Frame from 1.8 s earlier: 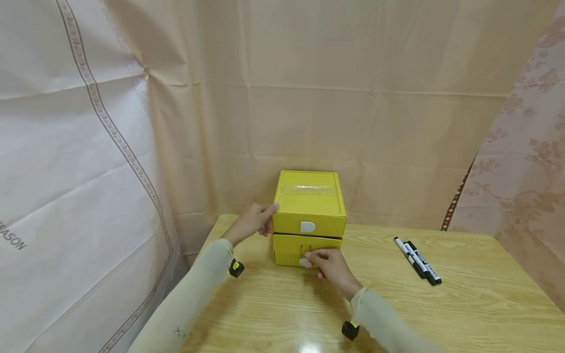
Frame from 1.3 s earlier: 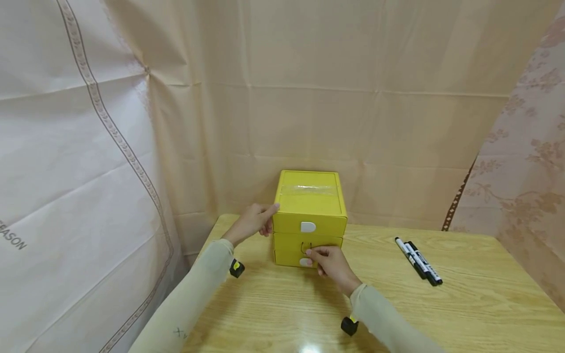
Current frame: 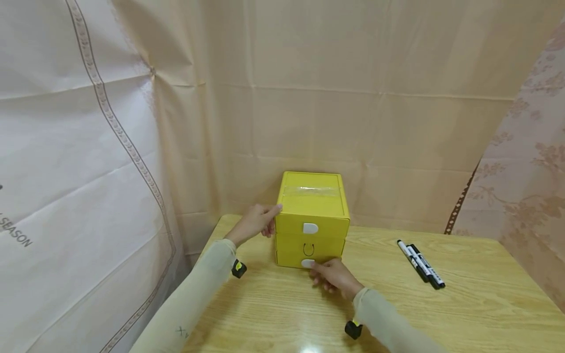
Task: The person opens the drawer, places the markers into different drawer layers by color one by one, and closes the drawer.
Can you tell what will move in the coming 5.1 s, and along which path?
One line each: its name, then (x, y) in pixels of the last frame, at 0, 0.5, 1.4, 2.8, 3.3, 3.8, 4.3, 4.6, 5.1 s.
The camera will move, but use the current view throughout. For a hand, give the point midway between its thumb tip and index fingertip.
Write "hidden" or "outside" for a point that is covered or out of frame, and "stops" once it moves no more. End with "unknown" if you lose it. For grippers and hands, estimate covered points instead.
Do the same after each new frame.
yellow drawer with white tab handle: (309, 260) (309, 260) (309, 260) (308, 290) stops
right hand: (312, 270) (308, 269) (310, 266) (310, 309) (311, 319) (319, 316) (331, 297) (335, 292) (345, 284)

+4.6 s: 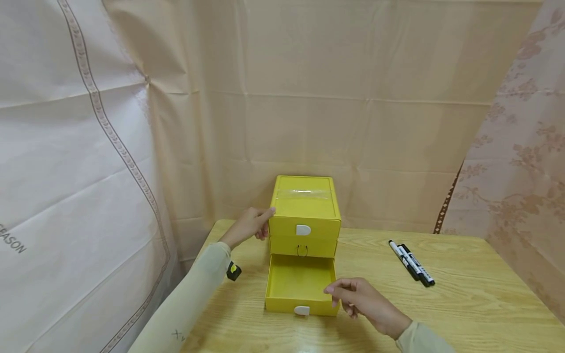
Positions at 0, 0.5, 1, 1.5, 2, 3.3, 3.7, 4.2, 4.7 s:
right hand: (328, 291) (338, 283) (349, 277) (366, 270) (382, 267) (425, 272) (428, 274) (432, 278) (430, 280)

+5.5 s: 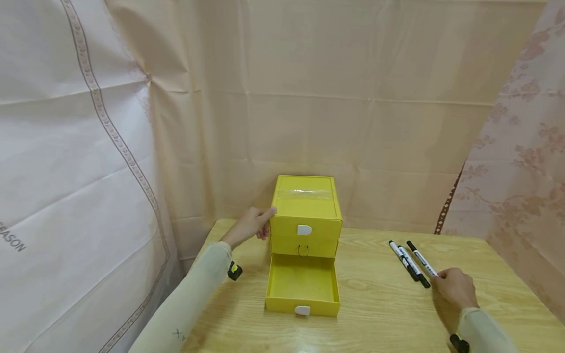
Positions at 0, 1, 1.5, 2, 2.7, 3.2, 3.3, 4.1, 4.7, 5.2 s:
white marker with black cap: (424, 262) (415, 257) (408, 257) (401, 259) (391, 262) (386, 264) (385, 264) (374, 269) (365, 274) (356, 277)
right hand: (436, 279) (425, 273) (420, 273) (414, 276) (404, 279) (399, 281) (398, 281) (388, 285) (379, 290) (372, 294)

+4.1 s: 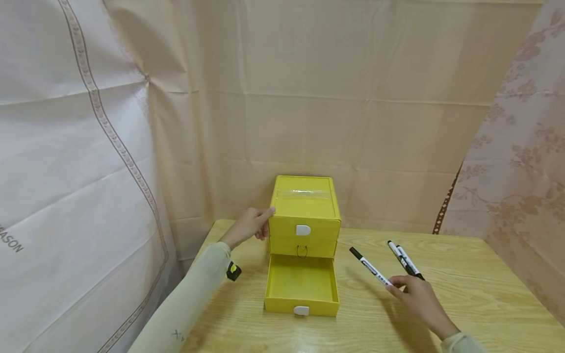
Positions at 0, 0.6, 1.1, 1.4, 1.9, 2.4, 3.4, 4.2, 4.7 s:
white marker with black cap: (373, 269) (363, 273) (355, 277) (351, 277) (344, 277) (338, 276) (322, 277) (314, 279) (311, 286)
right hand: (386, 285) (378, 290) (371, 294) (367, 294) (360, 293) (354, 291) (339, 289) (331, 291) (329, 293)

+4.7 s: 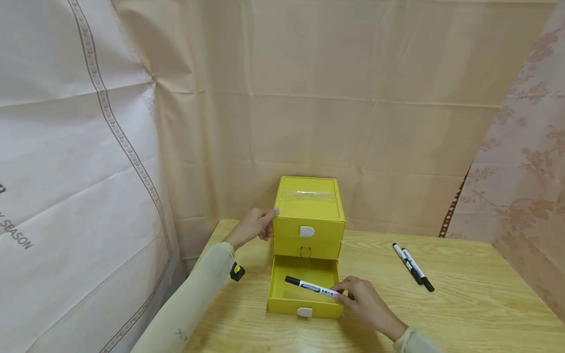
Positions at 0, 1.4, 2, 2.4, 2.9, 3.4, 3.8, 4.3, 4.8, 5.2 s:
right hand: (332, 295) (343, 287) (362, 281) (375, 278) (388, 276) (403, 278) (415, 280) (424, 283) (433, 283) (431, 286)

